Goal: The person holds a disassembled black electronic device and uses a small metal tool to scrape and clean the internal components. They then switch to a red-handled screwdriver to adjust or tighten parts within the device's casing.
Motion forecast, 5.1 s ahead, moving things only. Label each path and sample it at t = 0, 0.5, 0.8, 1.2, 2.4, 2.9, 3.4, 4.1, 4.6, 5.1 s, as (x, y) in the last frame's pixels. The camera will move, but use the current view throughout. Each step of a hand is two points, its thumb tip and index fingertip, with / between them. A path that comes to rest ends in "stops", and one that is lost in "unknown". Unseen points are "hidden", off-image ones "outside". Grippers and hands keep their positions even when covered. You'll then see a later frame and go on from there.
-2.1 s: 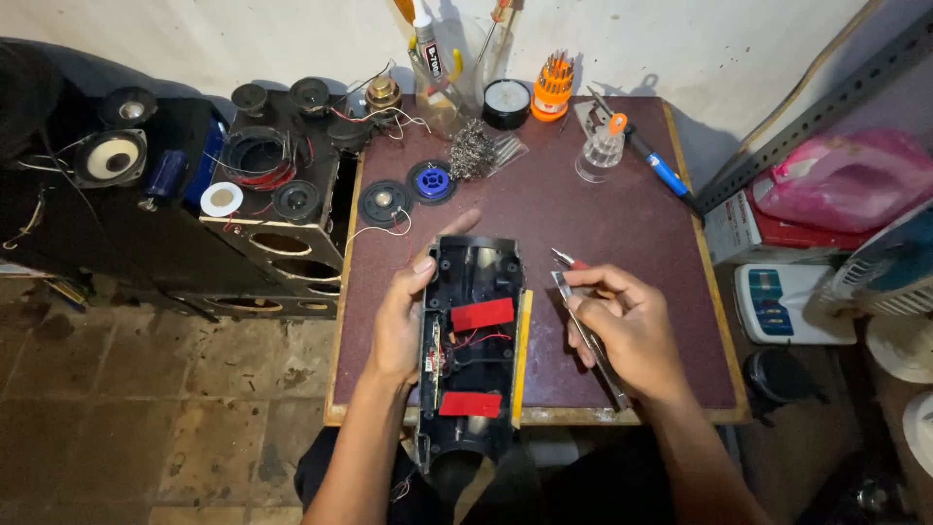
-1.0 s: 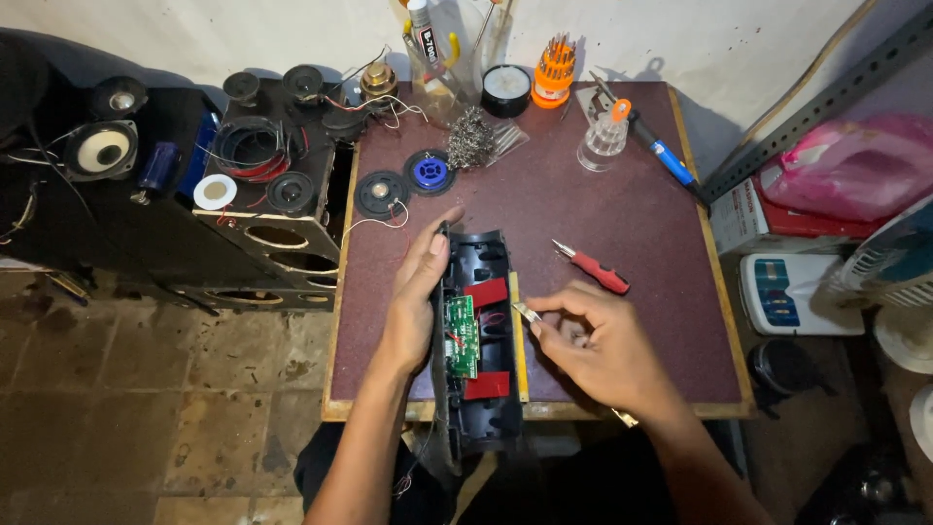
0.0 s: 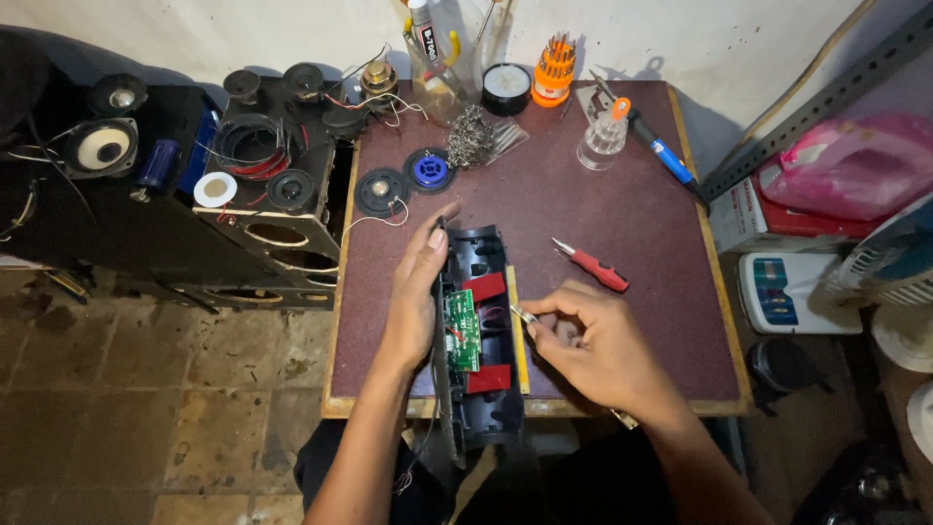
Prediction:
black speaker casing with circuit boards: (477, 335) (476, 335) (476, 336) (478, 336) (476, 335) (474, 332) (476, 335) (483, 282) (550, 283) (553, 289)
slim metal cutter tool: (571, 365) (580, 377) (581, 361) (573, 347) (576, 359) (583, 376) (579, 364) (576, 295) (662, 279) (624, 275)
left hand: (447, 232)/(462, 204) (445, 231)/(460, 201) (447, 232)/(462, 200) (449, 236)/(464, 202) (442, 234)/(457, 200) (437, 230)/(451, 195) (439, 233)/(454, 200) (391, 249)/(388, 209) (495, 319)/(440, 208) (506, 345)/(447, 206)
right hand: (538, 330)/(523, 309) (538, 343)/(522, 326) (546, 332)/(530, 310) (538, 310)/(525, 286) (532, 324)/(523, 307) (536, 347)/(521, 332) (537, 334)/(523, 315) (579, 291)/(568, 278) (615, 267)/(612, 256) (591, 259)/(588, 251)

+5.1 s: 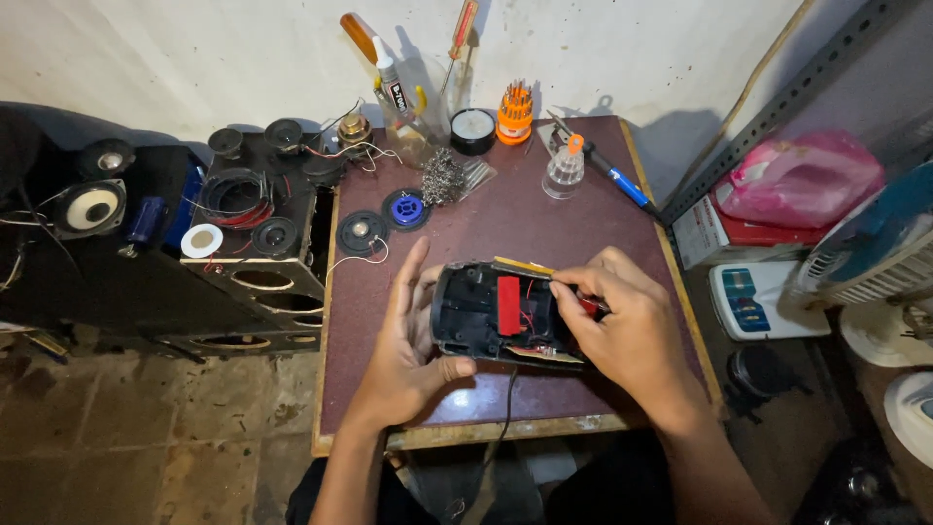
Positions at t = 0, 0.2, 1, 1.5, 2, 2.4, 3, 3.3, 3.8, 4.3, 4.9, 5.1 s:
slim metal cutter tool: (586, 296) (583, 297) (604, 299) (621, 308) (611, 300) (616, 295) (591, 303) (602, 297) (616, 293) (617, 286) (596, 300) (600, 304)
left hand: (482, 370)/(420, 244) (481, 371)/(420, 245) (481, 373)/(424, 246) (480, 372)/(423, 247) (480, 373)/(421, 245) (481, 374)/(423, 244) (485, 374)/(430, 249) (489, 375)/(449, 256) stops
right hand: (555, 283)/(551, 277) (553, 282)/(549, 279) (555, 284)/(558, 281) (561, 287)/(562, 289) (553, 284)/(570, 295) (562, 289)/(572, 294) (559, 289)/(562, 286) (567, 276)/(563, 276) (556, 279)/(553, 278) (552, 283)/(566, 288) (571, 289)/(573, 288) (575, 294)/(579, 295)

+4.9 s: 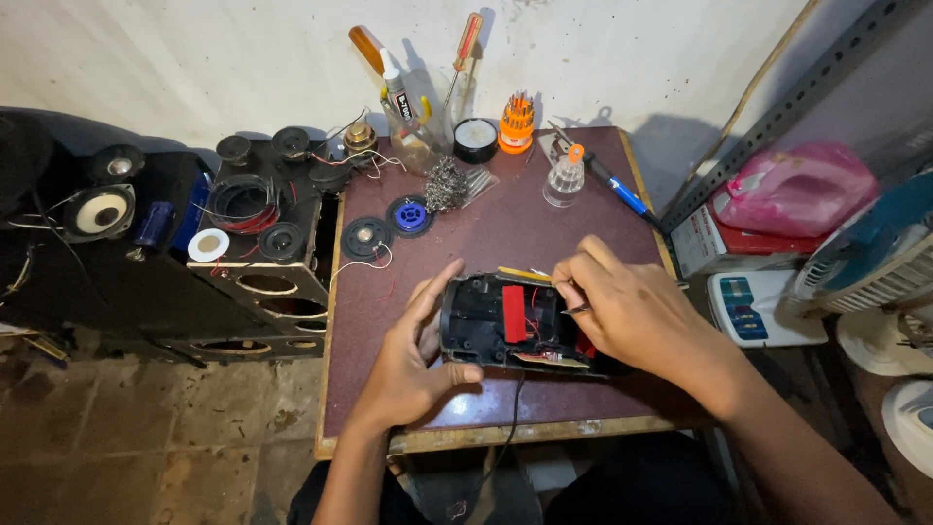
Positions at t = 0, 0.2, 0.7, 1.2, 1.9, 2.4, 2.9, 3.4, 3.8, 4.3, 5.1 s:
black speaker casing with circuit boards: (529, 321) (530, 320) (535, 322) (532, 327) (522, 321) (524, 320) (504, 317) (497, 315) (501, 323) stops
slim metal cutter tool: (598, 305) (602, 309) (654, 306) (702, 302) (671, 309) (645, 305) (624, 297) (614, 287) (611, 285) (614, 286) (593, 351)
left hand: (488, 372)/(459, 264) (489, 372)/(458, 263) (488, 370)/(457, 264) (473, 374)/(456, 274) (465, 364)/(446, 278) (473, 371)/(437, 262) (410, 284)/(457, 286) (478, 333)/(455, 282) (473, 320)/(464, 289) (424, 304)/(455, 293) (427, 312)/(460, 299)
right hand: (573, 294)/(575, 293) (578, 298)/(581, 300) (616, 289)/(609, 291) (657, 289)/(672, 294) (624, 306)/(631, 272) (610, 299)/(607, 273) (585, 271)/(580, 252) (573, 267)/(568, 249) (573, 267)/(567, 251) (591, 282)/(606, 253) (562, 290)/(554, 299)

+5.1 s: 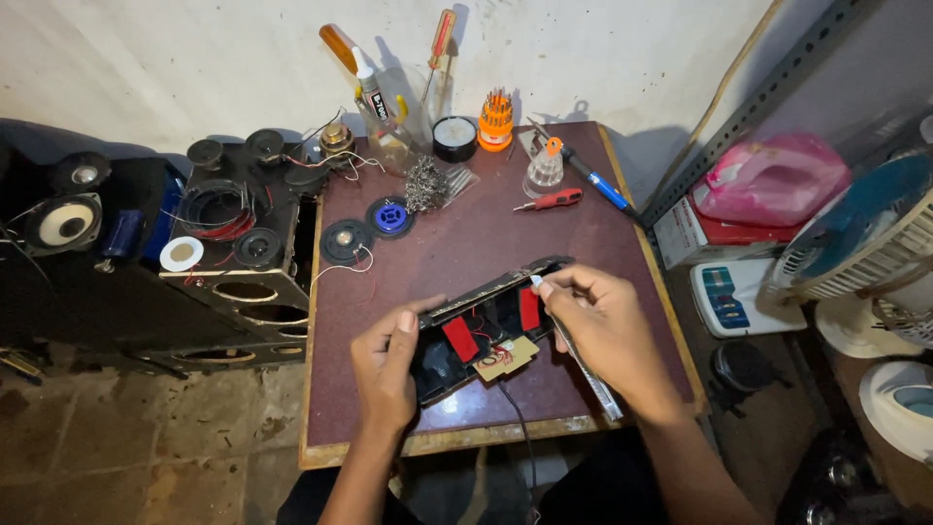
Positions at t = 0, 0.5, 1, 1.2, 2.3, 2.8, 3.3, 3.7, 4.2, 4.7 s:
slim metal cutter tool: (577, 349) (576, 353) (576, 359) (580, 359) (577, 363) (581, 364) (572, 375) (588, 303) (557, 315) (543, 322)
right hand: (544, 287)/(537, 298) (538, 292)/(532, 302) (532, 299)/(527, 307) (536, 301)/(529, 310) (536, 306)/(526, 310) (539, 307)/(530, 311) (522, 319)/(513, 327) (548, 295)/(543, 292) (525, 288)/(515, 285) (517, 290)/(512, 295)

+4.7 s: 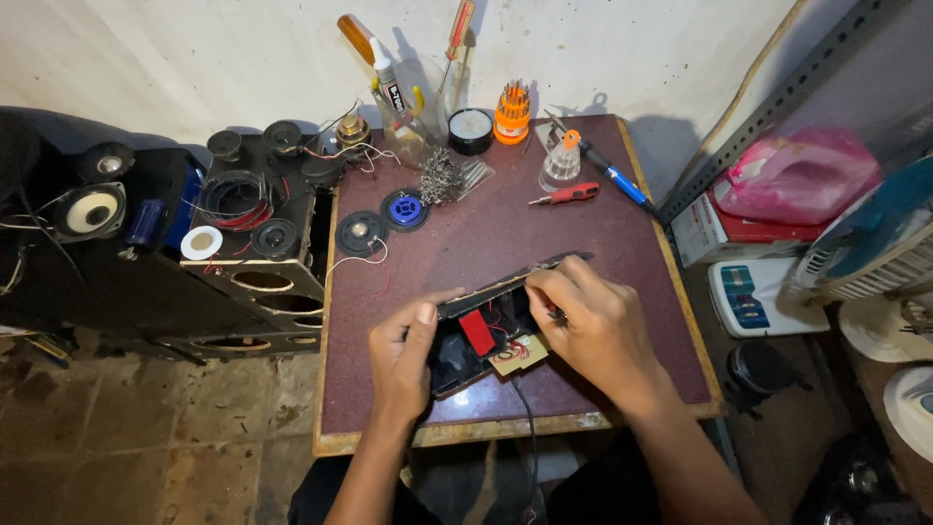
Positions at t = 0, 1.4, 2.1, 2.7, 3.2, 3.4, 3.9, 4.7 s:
slim metal cutter tool: (558, 316) (580, 310) (598, 311) (580, 313) (659, 284) (671, 282) (591, 323) (576, 324)
right hand: (532, 284)/(528, 289) (549, 288)/(541, 300) (554, 288)/(537, 295) (549, 289)/(549, 293) (628, 273)/(634, 274) (634, 266)/(638, 268) (555, 286)/(551, 286) (557, 285)/(552, 289)

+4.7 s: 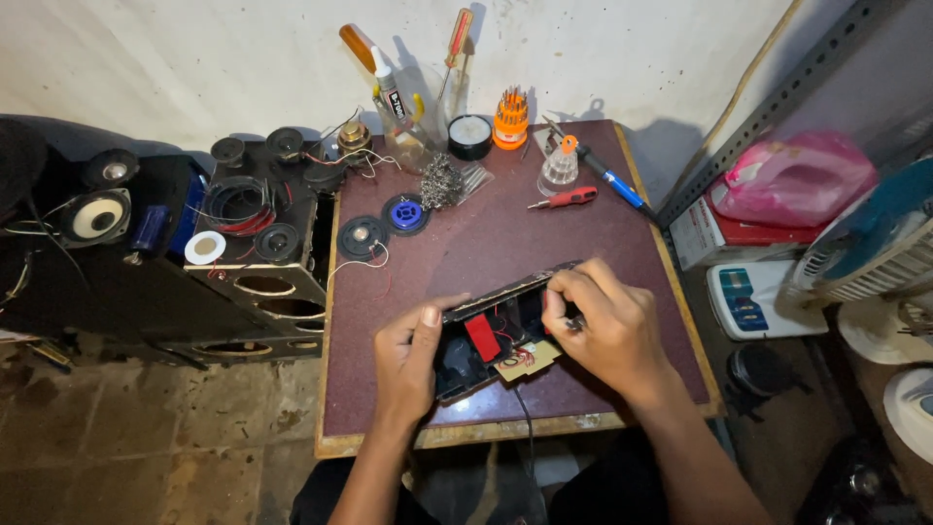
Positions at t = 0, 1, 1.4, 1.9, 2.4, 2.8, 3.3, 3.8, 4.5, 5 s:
black speaker casing with circuit boards: (509, 330) (505, 320) (500, 320) (488, 323) stops
slim metal cutter tool: (574, 325) (620, 310) (607, 283) (576, 353) (573, 357) (573, 357) (581, 356) (570, 360) stops
left hand: (433, 308)/(467, 297) (427, 311)/(455, 295) (430, 309)/(453, 293) (446, 334)/(458, 298) stops
right hand: (555, 288)/(550, 292) (628, 251)/(607, 271) (608, 268)/(580, 251) (533, 299)/(527, 302) (530, 302)/(518, 313) (525, 303)/(515, 317) (537, 300)/(529, 310) (525, 305)/(518, 320) stops

